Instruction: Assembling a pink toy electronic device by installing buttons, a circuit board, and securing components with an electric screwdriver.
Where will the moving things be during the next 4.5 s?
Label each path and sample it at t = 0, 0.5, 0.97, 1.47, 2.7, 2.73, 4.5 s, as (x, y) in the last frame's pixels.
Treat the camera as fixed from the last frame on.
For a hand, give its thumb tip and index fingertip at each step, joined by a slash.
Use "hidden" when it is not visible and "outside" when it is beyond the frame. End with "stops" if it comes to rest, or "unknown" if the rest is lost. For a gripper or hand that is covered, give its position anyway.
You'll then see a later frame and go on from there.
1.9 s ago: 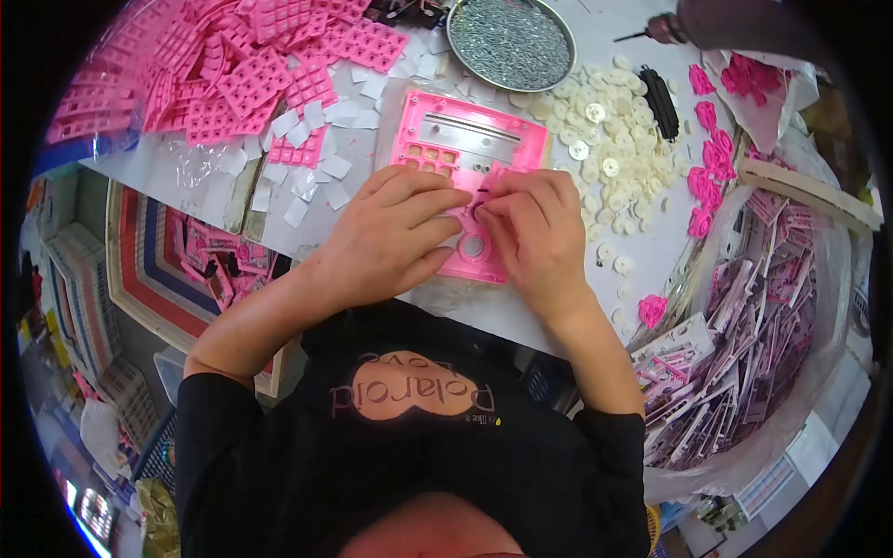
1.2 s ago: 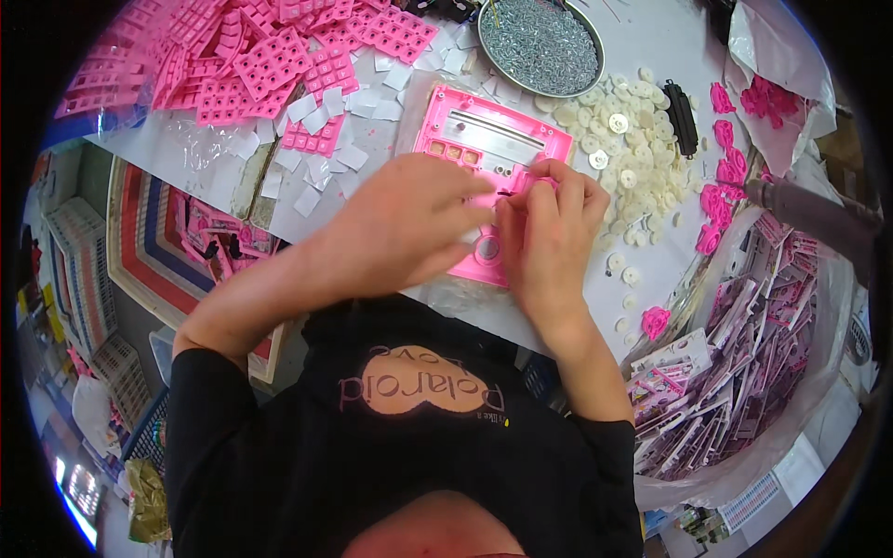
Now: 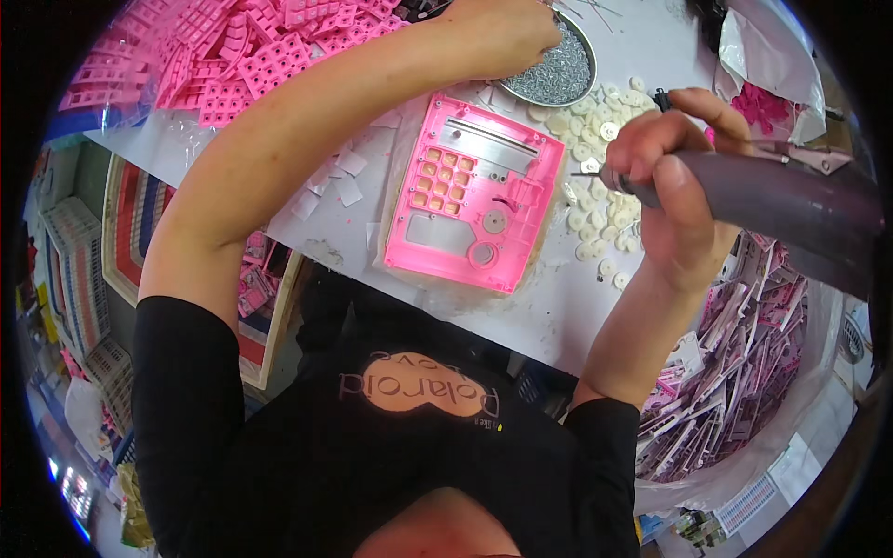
grey electric screwdriver: (760, 195) (763, 219) (738, 348) (722, 325) (766, 226) (767, 225) (839, 183)
left hand: (541, 51)/(526, 48) (540, 64)/(520, 57) (491, 249)/(496, 245) (488, 255)/(499, 223) (382, 40)/(386, 31) (386, 37)/(386, 30) outside
right hand: (662, 167)/(670, 75) (656, 182)/(687, 82) (630, 376)/(695, 252) (618, 305)/(658, 205) (689, 196)/(717, 114) (681, 183)/(715, 106) (409, 290)/(431, 183)

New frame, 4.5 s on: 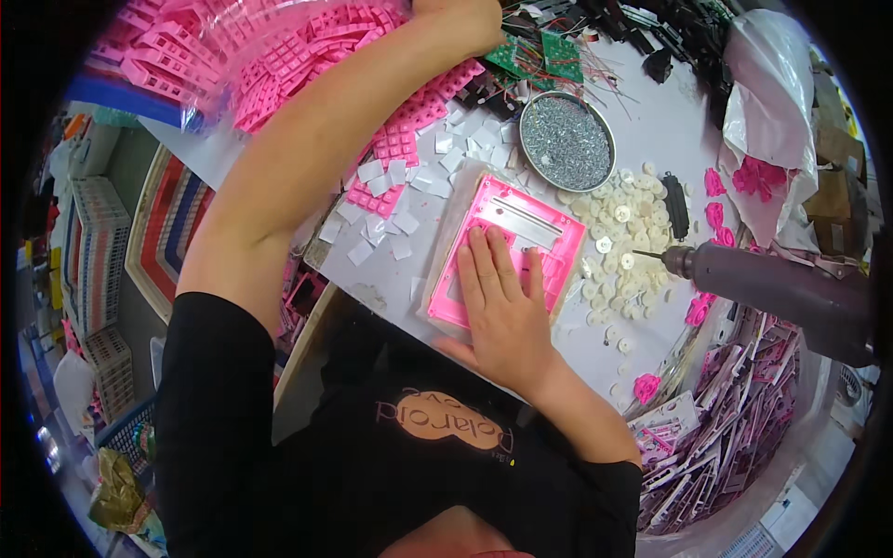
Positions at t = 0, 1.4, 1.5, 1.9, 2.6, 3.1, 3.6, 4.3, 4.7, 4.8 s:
pink button keypad: (486, 244) (507, 281) (507, 281) (507, 281) (507, 281) (507, 281) (507, 281) hidden hidden hidden
brown circuit board with wires: hidden (560, 80) (526, 134) (466, 203) (428, 216) (433, 334) (498, 324) (491, 249) stops
small white square pad: hidden hidden hidden hidden hidden hidden (465, 370) (456, 305) stops
left hand: (482, 33)/(471, 28) (526, 117)/(549, 114) (506, 171)/(536, 166) (449, 250)/(480, 190) (433, 243)/(469, 202) (440, 343)/(453, 330) (451, 365)/(478, 322) (420, 291)/(427, 267) (450, 317)/(470, 281) (448, 318)/(469, 280)
right hand: (439, 340)/(469, 249) (594, 180)/(570, 160) (580, 167)/(560, 161) (527, 211)/(523, 200) (526, 212)/(531, 236) (624, 445)/(655, 358) (506, 332)/(501, 289) (500, 249)/(511, 207) (500, 249)/(521, 202) (498, 248)/(518, 197)

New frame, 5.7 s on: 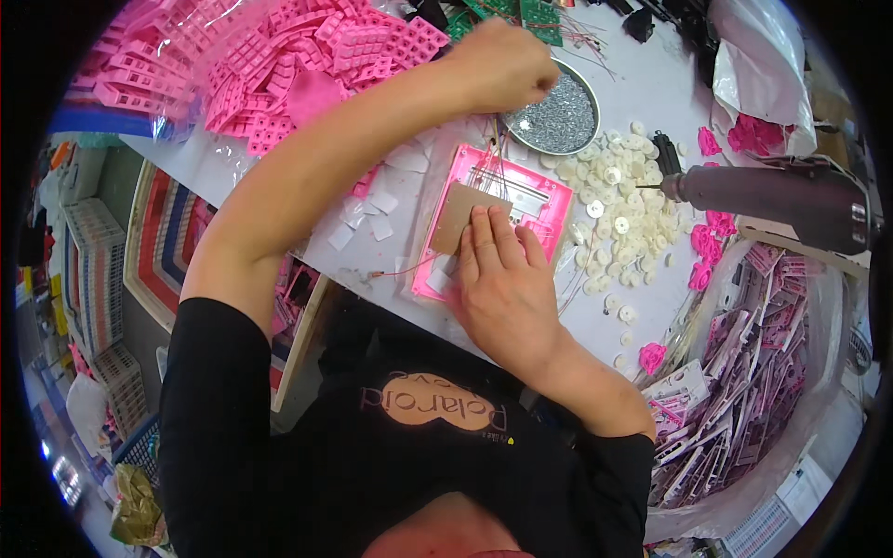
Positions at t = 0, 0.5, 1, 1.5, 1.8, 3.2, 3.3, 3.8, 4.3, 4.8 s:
grey electric screwdriver: (774, 197) (774, 197) (747, 244) (711, 337) (719, 344) (660, 255) (655, 257) (711, 339) (692, 324) (609, 216)
left hand: (538, 101)/(536, 95) (557, 94)/(543, 86) (519, 243)/(512, 232) (488, 275)/(487, 265) (496, 274)/(493, 265) (467, 254)/(460, 253) (465, 256)/(458, 253) (469, 279)/(473, 263) (456, 271)/(451, 260) (446, 265)/(439, 265)
right hand: (466, 280)/(473, 227) (645, 255)/(683, 195) (699, 269)/(682, 183) (626, 364)/(627, 288) (655, 374)/(657, 301) (524, 213)/(543, 194) (515, 216)/(537, 198) (638, 391)/(635, 298) (580, 333)/(579, 262) (443, 187)/(474, 175)

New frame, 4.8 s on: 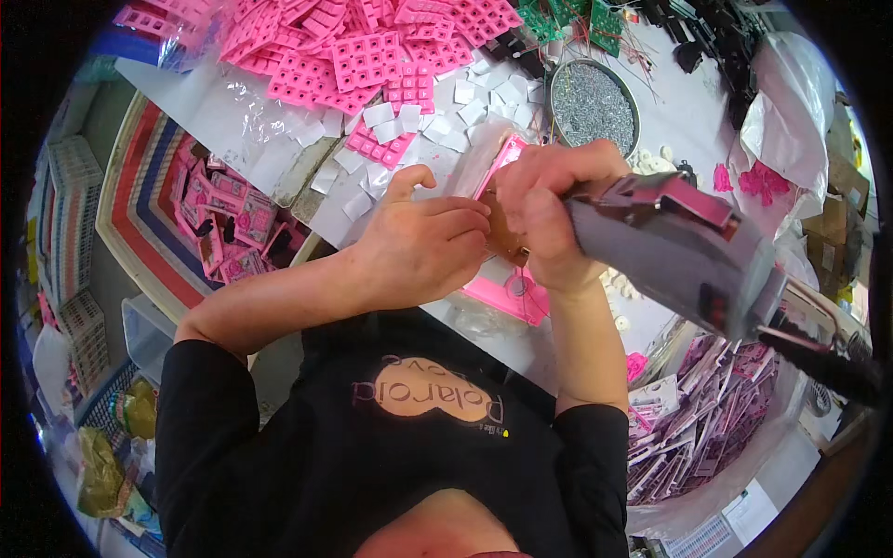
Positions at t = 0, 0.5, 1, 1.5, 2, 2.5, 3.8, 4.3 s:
grey electric screwdriver: (663, 248) (716, 339) (673, 323) (682, 291) (773, 303) stops
left hand: (470, 253)/(463, 253) (476, 240)/(491, 231) (460, 254)/(474, 240) (451, 281)/(458, 267) (472, 280)/(469, 265) (472, 238)/(476, 236) (464, 246)/(464, 239) (463, 247)/(464, 238)
right hand: (518, 183)/(547, 176) (652, 358)/(655, 283) (567, 297)/(583, 265) (535, 271)/(567, 232) (532, 287)/(552, 256) (504, 240)/(512, 235) (499, 248)/(512, 245) (496, 248)/(508, 243)

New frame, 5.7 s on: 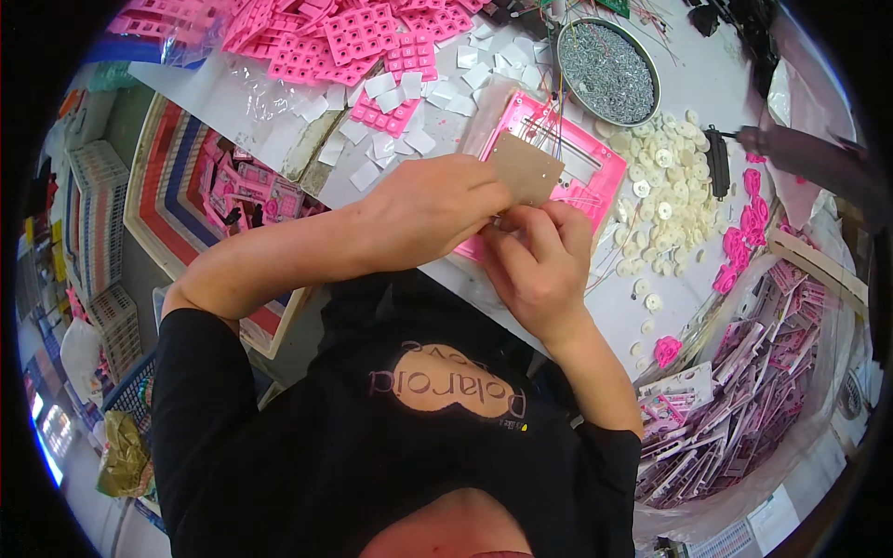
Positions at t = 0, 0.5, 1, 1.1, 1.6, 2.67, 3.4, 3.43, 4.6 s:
left hand: (480, 219)/(494, 205) (456, 132)/(466, 75) (441, 177)/(469, 163) (456, 180)/(486, 164) (489, 246)/(544, 205) (536, 247)/(548, 244) (541, 262)/(568, 244) (530, 272)/(559, 254) (491, 297)/(533, 285)
right hand: (490, 246)/(499, 233) (495, 255)/(492, 232) (494, 260)/(482, 224) (498, 260)/(493, 235) (521, 254)/(518, 218) (508, 308)/(516, 305) (545, 295)/(557, 293) (545, 295)/(556, 294) (566, 266)/(569, 246)

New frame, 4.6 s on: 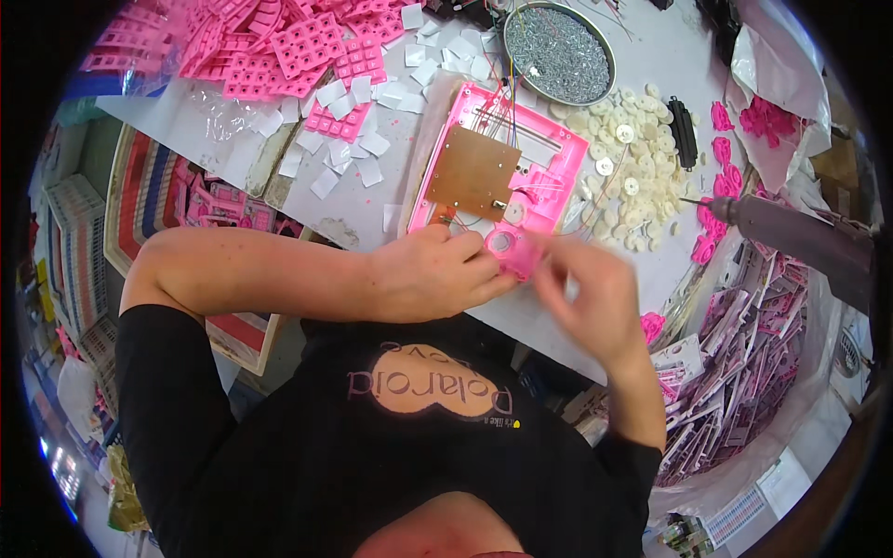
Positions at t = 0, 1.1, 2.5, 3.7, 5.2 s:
left hand: (463, 291)/(504, 276) (503, 124)/(512, 113) (500, 165)/(501, 156) (523, 144)/(524, 136) (496, 157)/(504, 152)
right hand: (535, 253)/(535, 233) (522, 186)/(517, 152) (524, 201)/(531, 191) (530, 200)/(530, 170) (544, 225)/(552, 166)

